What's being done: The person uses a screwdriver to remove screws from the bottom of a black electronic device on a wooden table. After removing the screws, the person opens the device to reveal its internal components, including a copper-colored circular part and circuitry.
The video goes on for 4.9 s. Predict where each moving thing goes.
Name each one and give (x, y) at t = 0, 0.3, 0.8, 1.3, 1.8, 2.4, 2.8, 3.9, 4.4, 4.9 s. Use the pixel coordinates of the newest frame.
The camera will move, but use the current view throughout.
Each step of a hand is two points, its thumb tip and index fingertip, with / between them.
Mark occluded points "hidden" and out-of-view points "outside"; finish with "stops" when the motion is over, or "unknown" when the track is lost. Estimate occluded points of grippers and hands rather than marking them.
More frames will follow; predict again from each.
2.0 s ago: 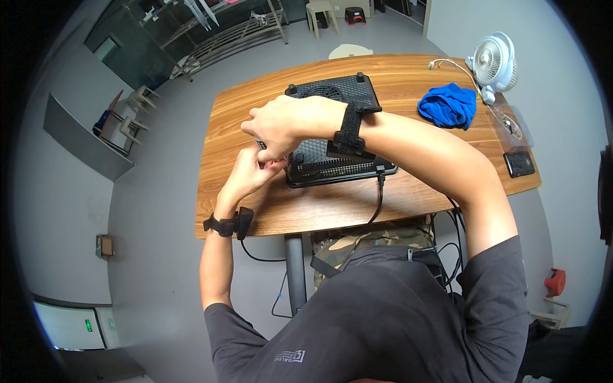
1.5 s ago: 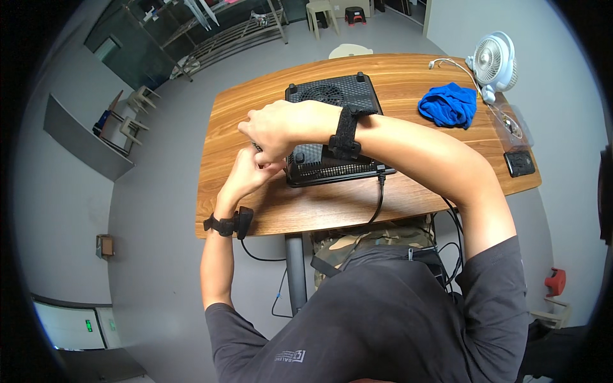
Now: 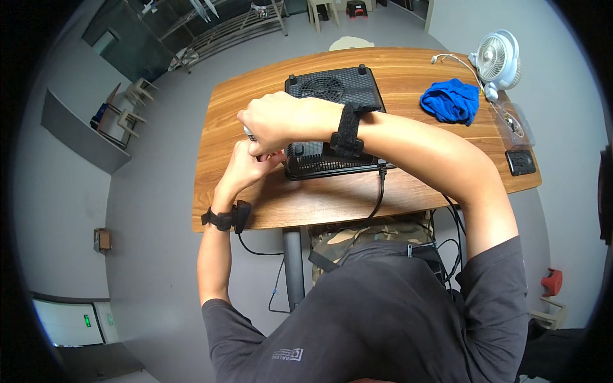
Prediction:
screwdriver with red and black handle and white cap: (254, 139) (261, 143) (257, 137) (255, 138) (260, 138) (256, 136) (258, 138) (268, 136) (274, 131) (270, 132)
right hand: (259, 149)/(263, 127) (259, 147)/(269, 126) (257, 144)/(267, 125) (259, 149)/(267, 124) (265, 148)/(267, 126) (257, 144)/(264, 126) (261, 147)/(264, 128) (262, 146)/(268, 124) (262, 144)/(275, 120) (262, 143)/(267, 120)

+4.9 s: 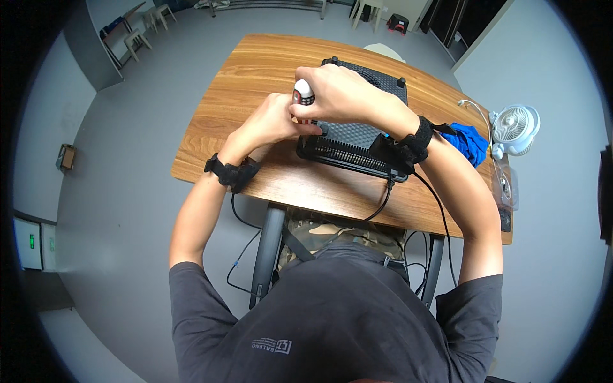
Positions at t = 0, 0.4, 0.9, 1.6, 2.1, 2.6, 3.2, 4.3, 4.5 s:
screwdriver with red and black handle and white cap: (305, 101) (301, 104) (299, 105) (307, 93) (313, 90) (306, 91) (307, 92) (302, 91) (300, 92)
left hand: (313, 132)/(304, 117) (309, 131)/(301, 118) (310, 131)/(301, 120) (295, 150)/(296, 146) stops
right hand: (297, 109)/(308, 90) (292, 111)/(310, 92) (289, 110)/(307, 92) (294, 90)/(311, 79) (302, 91)/(319, 82) (297, 93)/(311, 82) (298, 95)/(311, 82) (296, 95)/(306, 84) (295, 96)/(306, 86)

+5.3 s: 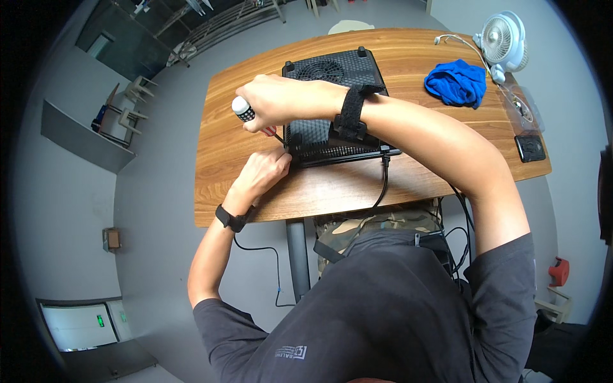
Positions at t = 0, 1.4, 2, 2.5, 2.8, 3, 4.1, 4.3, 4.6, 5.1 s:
screwdriver with red and black handle and white cap: (254, 120) (256, 118) (267, 127) (268, 127) (264, 120) (265, 114) (265, 111) (262, 115) stops
left hand: (285, 163)/(284, 161) (274, 154)/(271, 145) (282, 154)/(279, 150) (282, 153)/(278, 150) (283, 163)/(281, 159) (285, 165)/(284, 161) stops
right hand: (252, 126)/(257, 111) (243, 127)/(256, 108) (252, 138)/(263, 117) (253, 137)/(264, 117) (251, 129)/(263, 109) (252, 121)/(264, 104) (256, 114)/(267, 103) (253, 124)/(261, 104) stops

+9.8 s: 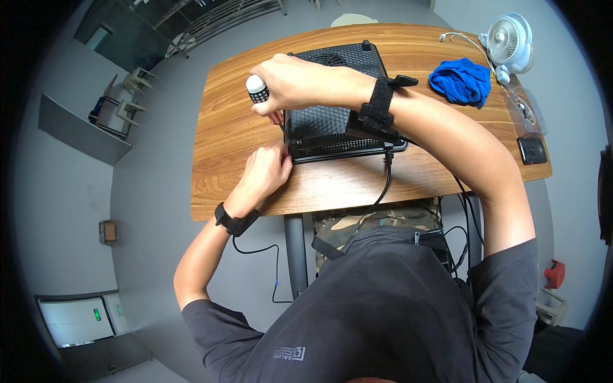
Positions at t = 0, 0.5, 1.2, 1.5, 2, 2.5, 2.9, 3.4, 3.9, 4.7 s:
screwdriver with red and black handle and white cap: (265, 102) (266, 102) (266, 102) (265, 103) (266, 103) (266, 102) (304, 75) (412, 102) stops
left hand: (288, 159)/(282, 158) (287, 157)/(282, 155) (284, 157)/(280, 159) (282, 155)/(278, 154) (259, 161)/(256, 163) (252, 161)/(248, 164) (280, 134)/(276, 128) (408, 127)/(405, 113) (410, 127)/(402, 113) (409, 123)/(397, 114)
right hand: (258, 112)/(268, 96) (259, 110)/(269, 93) (259, 111)/(269, 94) (258, 112)/(268, 93) (258, 112)/(270, 94) (255, 109)/(268, 92) (285, 82)/(304, 65) (403, 110)/(412, 95) (402, 111)/(403, 94) (402, 112)/(407, 97)

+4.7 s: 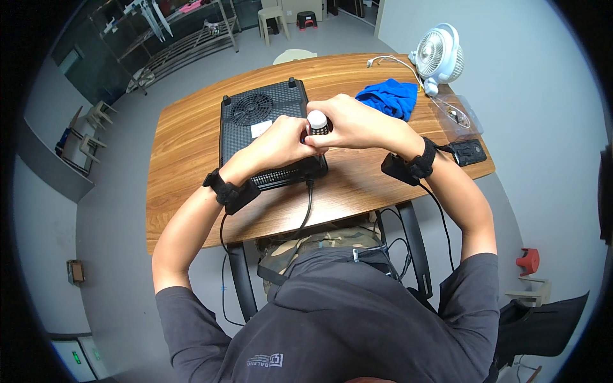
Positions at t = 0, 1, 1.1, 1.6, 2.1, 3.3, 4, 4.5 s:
screwdriver with red and black handle and white cap: (318, 129) (309, 126) stops
right hand: (310, 141)/(317, 126) (302, 123)/(311, 114) (297, 125)/(320, 113) (299, 121)/(313, 113) (299, 127)/(315, 115) (307, 134)/(315, 119) (313, 135)/(314, 115) (308, 136)/(316, 112)

